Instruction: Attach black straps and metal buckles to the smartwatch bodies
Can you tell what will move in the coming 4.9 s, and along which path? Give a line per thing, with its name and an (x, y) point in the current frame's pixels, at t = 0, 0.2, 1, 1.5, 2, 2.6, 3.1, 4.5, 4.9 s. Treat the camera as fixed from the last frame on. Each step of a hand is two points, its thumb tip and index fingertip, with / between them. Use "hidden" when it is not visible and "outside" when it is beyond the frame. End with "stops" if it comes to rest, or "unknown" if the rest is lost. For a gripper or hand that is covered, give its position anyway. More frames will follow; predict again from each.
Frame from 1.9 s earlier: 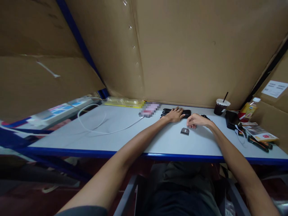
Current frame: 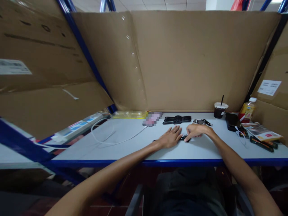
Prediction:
grey square smartwatch body: (186, 136) (186, 136) (189, 133) (188, 131) (189, 131) (191, 132) (192, 131) (182, 135) (183, 137)
black watch strap: (173, 139) (175, 135) (171, 134) (169, 133) (171, 131) (169, 147) (184, 142) stops
bunch of black watch straps: (177, 120) (177, 120) (178, 120) (170, 127) (172, 125) stops
left hand: (182, 136)/(182, 129) (184, 131)/(183, 123) (185, 121)/(183, 116) (176, 129)/(175, 123) (179, 127)/(178, 121) (178, 142)/(179, 128) (193, 134)/(191, 120) (179, 131)/(174, 138) (179, 132)/(174, 139)
right hand: (184, 143)/(191, 137) (186, 143)/(192, 137) (190, 138)/(193, 130) (191, 136)/(190, 131) (192, 136)/(192, 132) (194, 136)/(194, 132) (194, 135)/(194, 131) (181, 135)/(184, 134) (182, 137)/(185, 137)

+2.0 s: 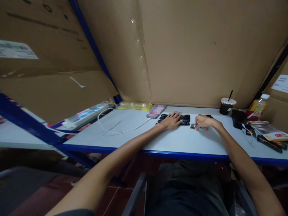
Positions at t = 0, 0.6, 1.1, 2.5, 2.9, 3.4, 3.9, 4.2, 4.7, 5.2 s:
grey square smartwatch body: (193, 126) (195, 127) (196, 126) (185, 129) (185, 130) (185, 131) stops
black watch strap: (174, 124) (172, 140) (187, 137) stops
left hand: (182, 121)/(182, 115) (181, 136)/(183, 122) (196, 129)/(196, 115) (182, 125)/(177, 132) (182, 126)/(177, 133) (182, 128)/(176, 133) (182, 129)/(176, 135) (181, 125)/(176, 131) stops
right hand: (196, 131)/(196, 127) (197, 131)/(198, 127) (198, 130)/(198, 126) (185, 129)/(188, 128) (185, 131)/(188, 132) (186, 132)/(188, 133) (186, 132)/(188, 133) (198, 108)/(199, 113) (205, 117)/(208, 120) (205, 123)/(205, 124)

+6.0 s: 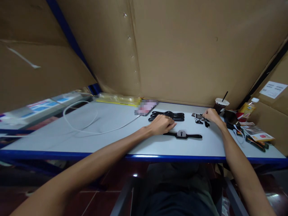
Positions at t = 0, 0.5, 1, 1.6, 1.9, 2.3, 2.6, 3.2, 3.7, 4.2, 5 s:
small black clasp piece: hidden hidden (200, 123) (180, 132) (181, 132) (181, 132) (181, 132) (181, 132) (181, 134) (182, 131) hidden
small metal buckle: hidden hidden hidden hidden hidden hidden hidden (194, 120) (183, 132) (183, 130) (182, 126)
left hand: (176, 123)/(168, 129) (175, 123)/(168, 128) (175, 123)/(168, 128) (175, 121)/(169, 126) (175, 121)/(168, 126) (174, 121)/(168, 126) (175, 121)/(168, 127) (175, 136)/(172, 132) (173, 133)/(173, 135) (173, 133)/(173, 134) (179, 135)/(176, 131)
right hand: (204, 115)/(204, 118) (206, 119)/(210, 123) (198, 124)/(202, 123) (181, 131)/(184, 132) (182, 122)/(185, 124) (205, 108)/(206, 112) (211, 120)/(210, 119) (192, 120)/(193, 121) (182, 132)/(182, 132) (181, 130)/(182, 130) (184, 124)/(185, 126)

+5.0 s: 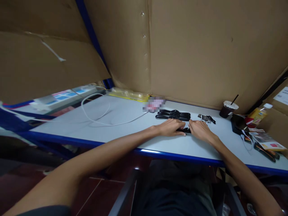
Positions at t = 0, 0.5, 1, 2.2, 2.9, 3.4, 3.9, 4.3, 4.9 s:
black watch strap: (187, 130) (183, 129) (180, 129) (183, 128) (183, 128) (185, 129) (183, 127) (187, 128) (187, 135)
left hand: (185, 134)/(181, 130) (186, 135)/(182, 129) (183, 133)/(179, 130) (185, 133)/(182, 128) (185, 132)/(181, 128) (186, 132)/(181, 128) (185, 132)/(181, 127) (186, 133)/(182, 128) (188, 141)/(184, 135)
right hand: (190, 125)/(190, 127) (186, 126)/(186, 128) (186, 126)/(184, 126) (186, 125)/(185, 126) (183, 125)/(184, 127) (187, 125)/(184, 126) (187, 123)/(187, 125) (186, 122)/(187, 126) (191, 131)/(187, 131)

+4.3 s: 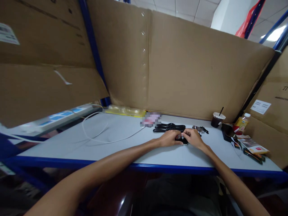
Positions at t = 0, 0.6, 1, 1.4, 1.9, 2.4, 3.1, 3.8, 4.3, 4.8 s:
grey square smartwatch body: (183, 140) (183, 147) (188, 151) stops
black watch strap: (183, 140) (183, 147) (188, 150) (185, 148) (188, 149) (186, 150) (188, 150) stops
left hand: (183, 144)/(179, 140) (185, 151)/(181, 146) (187, 154)/(182, 149) (186, 153)/(182, 148) (186, 153)/(187, 147) (184, 146)/(185, 148) (185, 146)/(185, 149) (186, 147)/(188, 148) (186, 146)/(190, 145) (183, 147)/(188, 150)
right hand: (182, 134)/(183, 137) (187, 142)/(183, 142) (187, 146)/(186, 147) (189, 143)/(188, 147) (193, 145)/(189, 145) (193, 151)/(189, 150) (188, 153)/(187, 147) stops

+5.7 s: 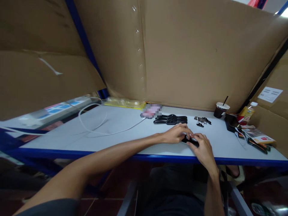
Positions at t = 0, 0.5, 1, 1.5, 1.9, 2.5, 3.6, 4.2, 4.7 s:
left hand: (182, 136)/(193, 138) (151, 107)/(155, 102) unknown

